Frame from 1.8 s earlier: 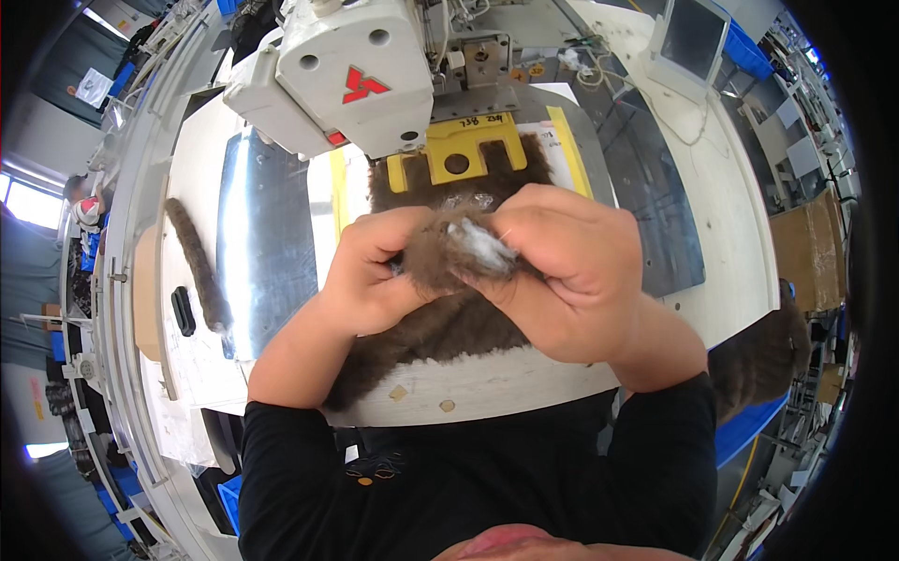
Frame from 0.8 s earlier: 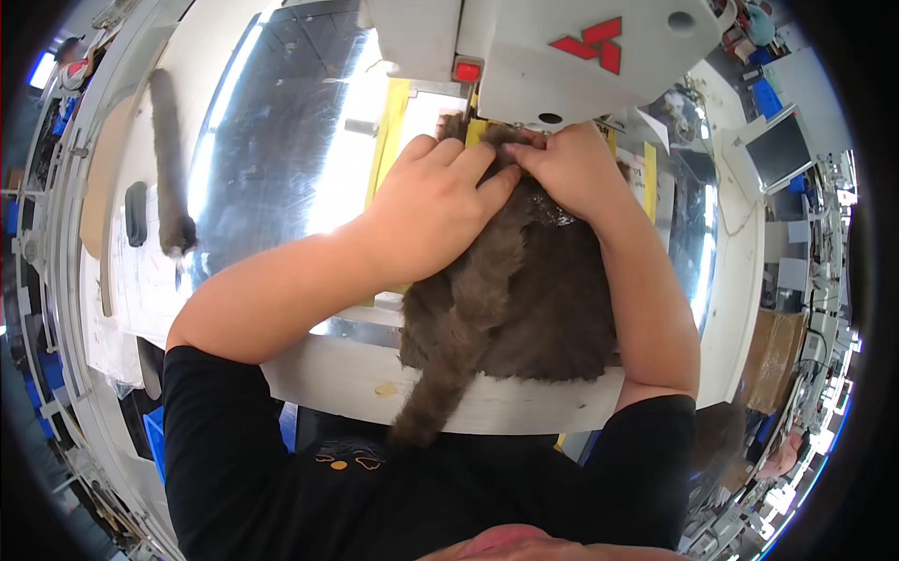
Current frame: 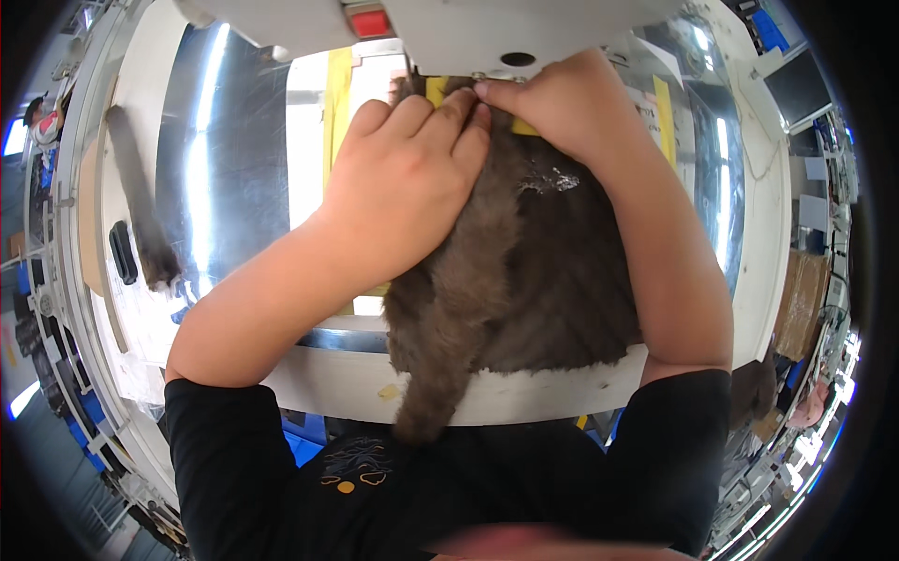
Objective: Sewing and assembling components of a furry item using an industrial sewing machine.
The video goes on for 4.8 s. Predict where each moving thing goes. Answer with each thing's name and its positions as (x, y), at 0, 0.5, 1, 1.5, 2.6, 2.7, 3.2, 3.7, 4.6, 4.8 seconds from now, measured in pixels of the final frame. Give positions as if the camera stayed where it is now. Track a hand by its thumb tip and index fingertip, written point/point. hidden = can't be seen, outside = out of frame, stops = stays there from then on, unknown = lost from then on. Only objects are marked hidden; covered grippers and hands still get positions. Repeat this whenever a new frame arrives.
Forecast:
right hand: (491, 83)/(506, 64) (499, 85)/(510, 59) (497, 78)/(514, 49) (523, 124)/(502, 98) (534, 140)/(507, 122) (532, 143)/(509, 124) (525, 135)/(507, 115) (524, 134)/(498, 105) (532, 133)/(523, 126) (539, 129)/(512, 112)

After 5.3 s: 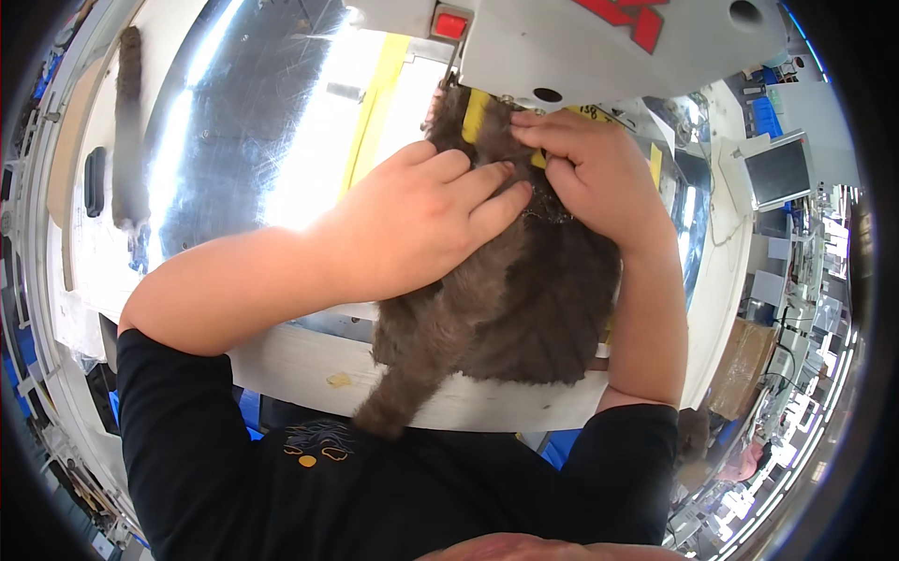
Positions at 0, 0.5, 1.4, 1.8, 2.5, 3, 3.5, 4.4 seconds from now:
brown fur handle strap: (468, 292) (467, 293) (479, 285) (441, 271) (410, 263) (406, 264) (404, 273) (402, 282)
brown fur bag panel: (531, 288) (531, 288) (528, 268) (517, 250) (510, 258) (515, 268) (521, 289) (527, 294)
left hand: (462, 223)/(517, 192) (460, 212)/(506, 178) (445, 173)/(496, 140) (417, 173)/(485, 118) (400, 152)/(447, 81) (392, 156)/(448, 84) (395, 177)/(450, 104) (389, 218)/(449, 125)
right hand: (556, 154)/(523, 136) (560, 147)/(526, 123) (551, 108)/(548, 86) (547, 110)/(537, 91) (517, 160)/(486, 128) (521, 160)/(489, 133) (512, 183)/(481, 157) (501, 186)/(477, 153)

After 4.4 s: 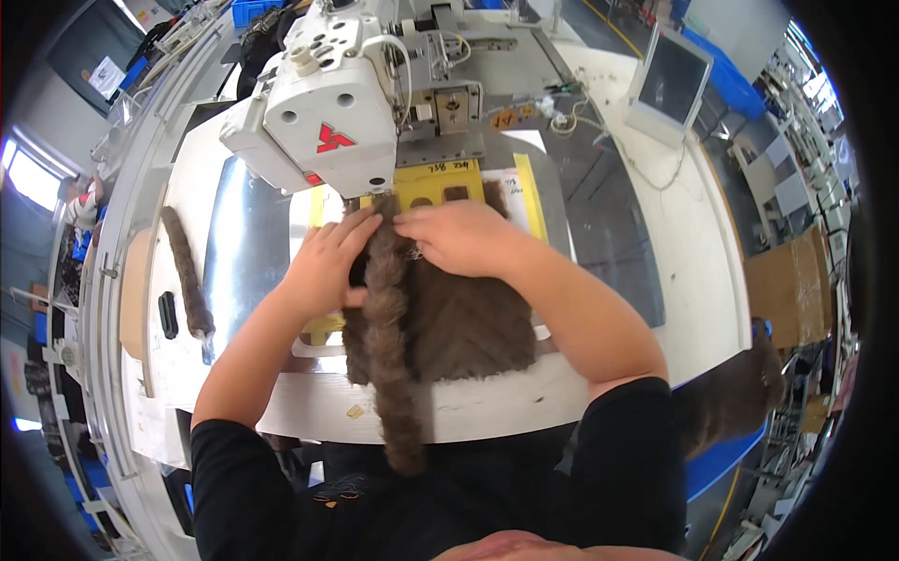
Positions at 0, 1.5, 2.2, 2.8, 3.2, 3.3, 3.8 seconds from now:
brown fur handle strap: (385, 334) (242, 320) (240, 331) (356, 356) (333, 294) (330, 287) (409, 294)
brown fur bag panel: (447, 302) (340, 311) stops
left hand: (365, 295)/(375, 223) (228, 361)/(204, 342) (226, 355)/(207, 342) (375, 440)/(355, 424) (452, 389)/(439, 363) (437, 384)/(430, 358) (397, 319)/(379, 302)
right hand: (424, 246)/(402, 233) (437, 245)/(422, 228) (341, 417)/(335, 401) (376, 399)/(394, 423) (419, 420)/(451, 413) (441, 393)/(474, 378) (431, 316)/(432, 267)

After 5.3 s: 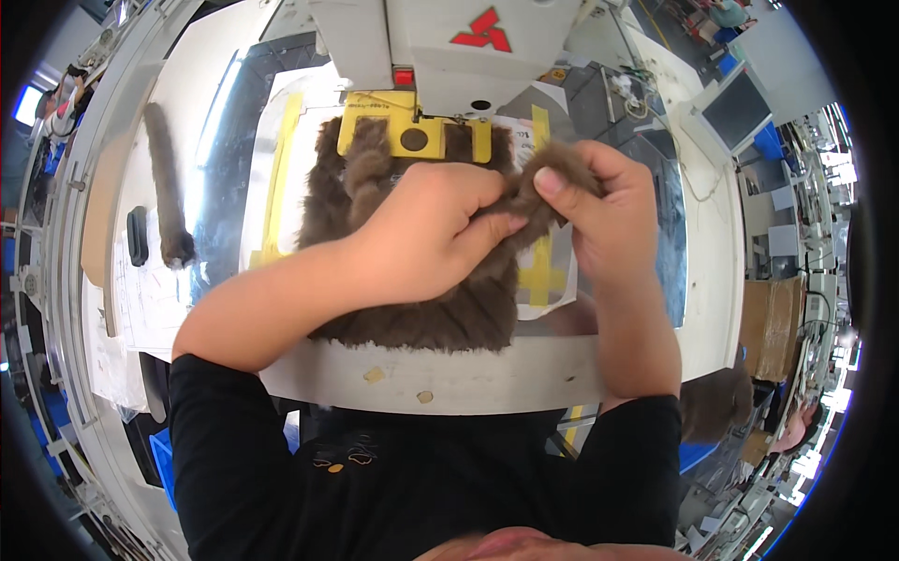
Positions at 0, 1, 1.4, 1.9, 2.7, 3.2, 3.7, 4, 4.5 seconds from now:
brown fur handle strap: (527, 210) (442, 259) (427, 265) stops
left hand: (514, 224)/(481, 218) (439, 205)/(461, 174) (436, 178)/(459, 152) (438, 172)/(456, 146) (435, 167)/(451, 151) (439, 173)/(446, 153) (437, 176)/(451, 153) stops
right hand: (533, 176)/(538, 177) (464, 145)/(477, 122) (466, 139)/(482, 121) (474, 130)/(480, 115) (479, 125)/(488, 107) (504, 162)/(481, 151) (496, 165)/(482, 157) (496, 164)/(479, 156) (497, 157)/(487, 154)

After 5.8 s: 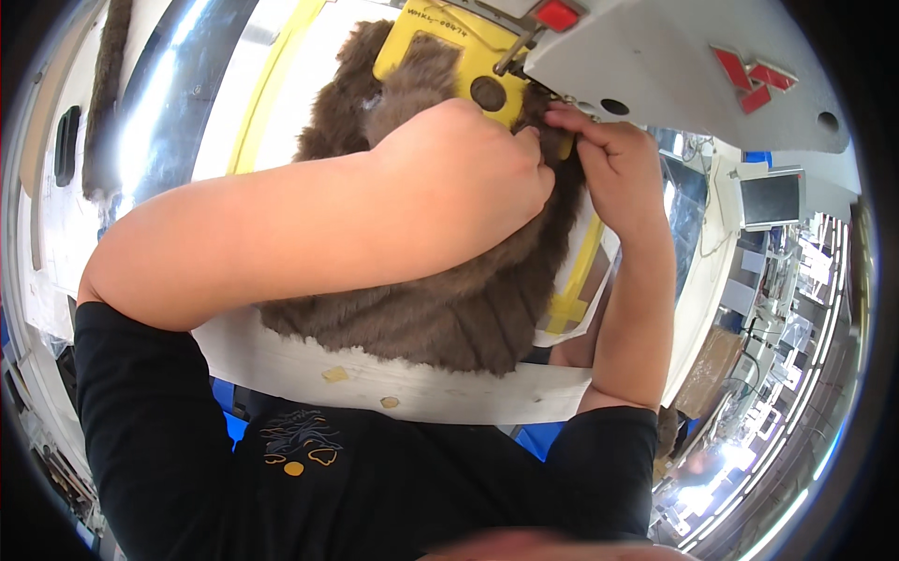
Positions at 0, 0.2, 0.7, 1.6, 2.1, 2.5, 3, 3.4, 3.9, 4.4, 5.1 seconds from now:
brown fur handle strap: (471, 278) (475, 274) (465, 247) (446, 216) (393, 195) (375, 186) (370, 199) (365, 228) (379, 225) (383, 223) (512, 247)
brown fur bag panel: (428, 309) (428, 309) (433, 280) (417, 256) (444, 244) (447, 232) (444, 238) (442, 259) (448, 266) (434, 273) (508, 315)
left hand: (482, 188)/(510, 162) (483, 187)/(507, 163) (491, 156)/(514, 133) (471, 133)/(509, 101) (439, 120)/(495, 71) (425, 108)/(486, 63) (412, 118)/(489, 71) (411, 137)/(495, 93) (430, 150)/(504, 101) (424, 150)/(474, 104) (445, 160)/(510, 158)
right hand: (585, 140)/(552, 116) (587, 138)/(556, 114) (585, 114)/(574, 100) (576, 126)/(568, 103) (548, 161)/(526, 129) (537, 155)/(517, 125) (531, 161)/(508, 137) (529, 170)/(503, 155) (536, 174)/(510, 156) (524, 187)/(512, 164) (600, 210)/(570, 176)

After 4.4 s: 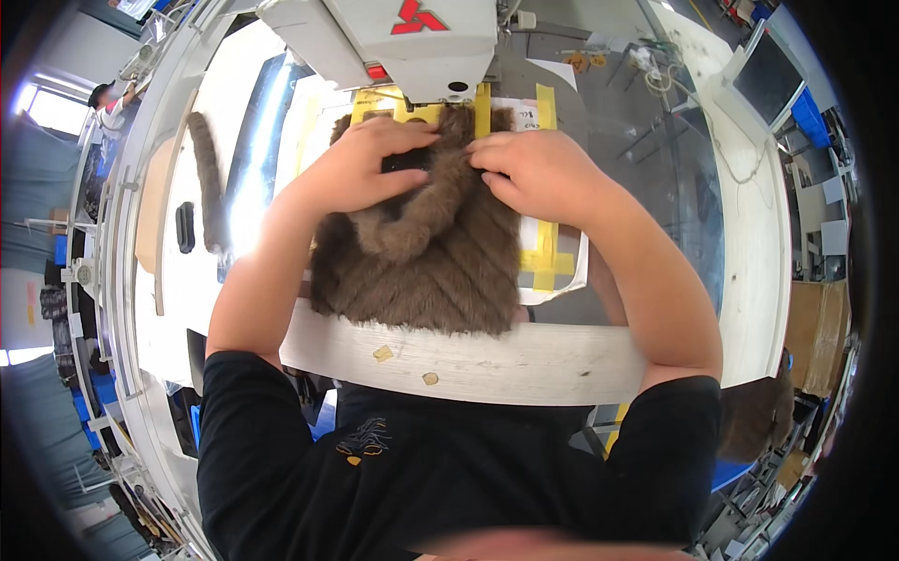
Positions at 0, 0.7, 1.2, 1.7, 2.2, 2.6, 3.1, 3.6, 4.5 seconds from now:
brown fur handle strap: (399, 236) (509, 231) (448, 35) (583, 31) (598, 50) (642, 58) (664, 18) outside (660, 80)
brown fur bag panel: (426, 252) (495, 264) (464, 275) (477, 223) (472, 221) (496, 218) (497, 212) (526, 228) (506, 287)
left hand: (411, 180)/(433, 139) (427, 182)/(473, 164) (410, 118)/(423, 91) (541, 377)/(490, 265) (521, 335)/(513, 246) (470, 263)/(493, 236) (497, 328)/(506, 265) (436, 172)/(451, 161) (473, 268)/(481, 239)
right hand: (492, 180)/(482, 168) (576, 173)/(537, 158) (532, 198)/(525, 145) (551, 119)/(532, 82) (523, 156)/(522, 110) (575, 124)/(562, 84) (649, 91)/(623, 80) (698, 80)/(681, 89) (576, 88)/(568, 71)

